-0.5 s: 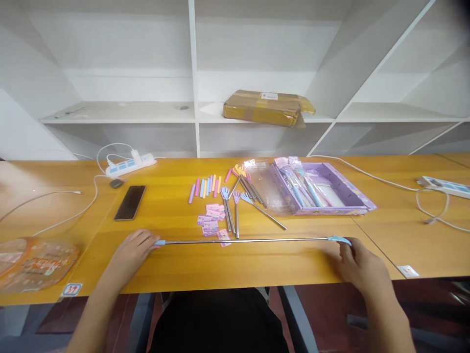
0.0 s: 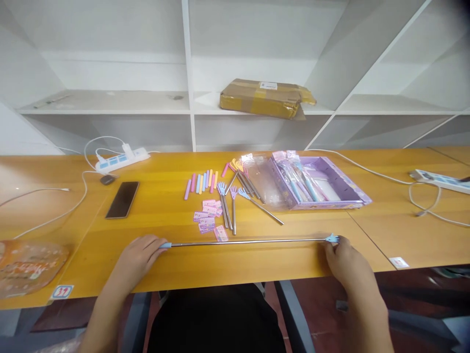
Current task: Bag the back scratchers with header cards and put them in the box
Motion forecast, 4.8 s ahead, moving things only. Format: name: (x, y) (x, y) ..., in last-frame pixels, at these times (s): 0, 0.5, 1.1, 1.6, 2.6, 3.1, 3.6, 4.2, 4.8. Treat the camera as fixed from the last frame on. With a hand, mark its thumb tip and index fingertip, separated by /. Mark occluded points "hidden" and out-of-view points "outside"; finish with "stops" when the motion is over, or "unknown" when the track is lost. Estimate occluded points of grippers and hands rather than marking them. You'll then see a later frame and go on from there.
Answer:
blue telescopic back scratcher: (248, 241) (227, 243) (221, 245) (223, 243) (226, 236) (236, 237) (237, 236) (238, 232) (222, 233)
left hand: (164, 248)/(166, 243) (198, 253)/(197, 250) (207, 250)/(208, 248) (208, 249)/(206, 250) (190, 244)/(185, 247) (161, 245)/(158, 244) (159, 242)/(159, 240) (158, 239)/(158, 238) (199, 239)/(198, 238)
right hand: (329, 242)/(333, 243) (268, 242)/(264, 245) (243, 242)/(244, 247) (243, 240)/(243, 245) (268, 233)/(271, 242) (328, 232)/(328, 243) (326, 232)/(325, 238) (330, 229)/(328, 235) (262, 225)/(260, 231)

